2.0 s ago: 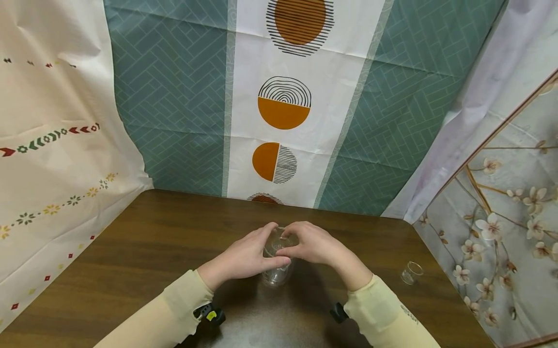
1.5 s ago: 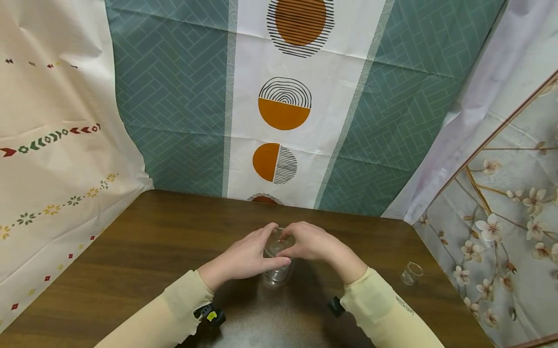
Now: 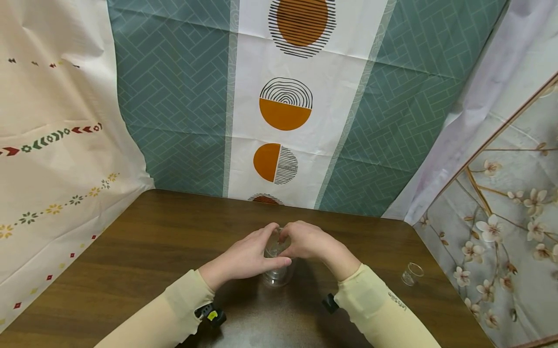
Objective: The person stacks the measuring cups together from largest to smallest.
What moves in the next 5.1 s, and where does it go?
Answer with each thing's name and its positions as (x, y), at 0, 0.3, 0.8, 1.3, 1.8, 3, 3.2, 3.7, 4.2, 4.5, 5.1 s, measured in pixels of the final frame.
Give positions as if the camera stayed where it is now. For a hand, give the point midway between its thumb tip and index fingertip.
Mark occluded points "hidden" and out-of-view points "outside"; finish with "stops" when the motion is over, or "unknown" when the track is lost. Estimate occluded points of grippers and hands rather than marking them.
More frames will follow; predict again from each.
right hand: (276, 253) (276, 254) (276, 253) (276, 253) (276, 254) (275, 253) (275, 252) (278, 248) (281, 244) (284, 242) (289, 236)

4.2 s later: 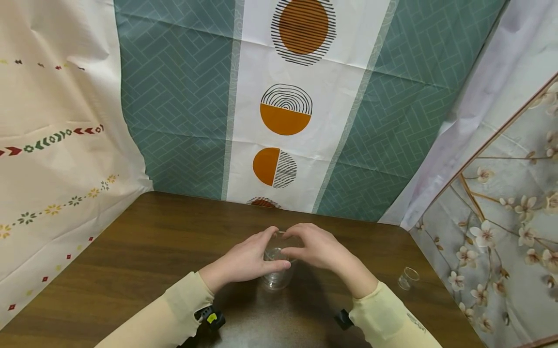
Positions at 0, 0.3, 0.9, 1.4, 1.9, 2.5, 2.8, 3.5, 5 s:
right hand: (280, 247) (283, 244) (288, 238) (294, 238) (300, 238) (307, 238) (311, 240) (319, 241) (341, 239)

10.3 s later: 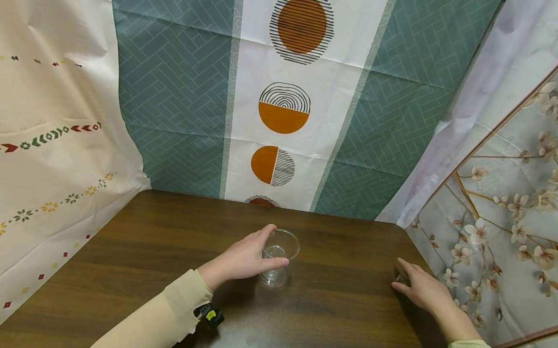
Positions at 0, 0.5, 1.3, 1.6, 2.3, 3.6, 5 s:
small clear measuring cup: (403, 276) (404, 277) (392, 275) (393, 275) (395, 275) (376, 259) (343, 241)
right hand: (393, 273) (398, 272) (385, 268) (388, 268) (389, 269) (371, 254) (338, 237)

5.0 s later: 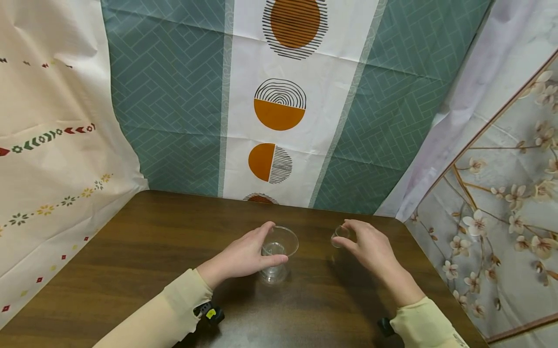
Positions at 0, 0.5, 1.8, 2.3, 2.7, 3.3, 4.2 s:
small clear measuring cup: (340, 237) (331, 234) (311, 228) (305, 228) (297, 228) (289, 233) (281, 240)
right hand: (337, 233) (327, 235) (307, 229) (301, 229) (294, 230) (284, 233) (276, 240)

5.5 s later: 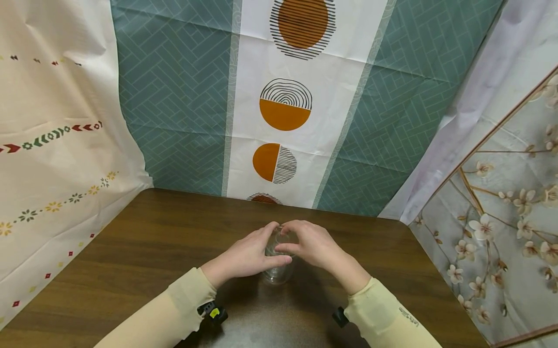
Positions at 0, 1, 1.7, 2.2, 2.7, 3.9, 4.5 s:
small clear measuring cup: (282, 245) (280, 247) (280, 249) (279, 250) (278, 252) (278, 254) (278, 262)

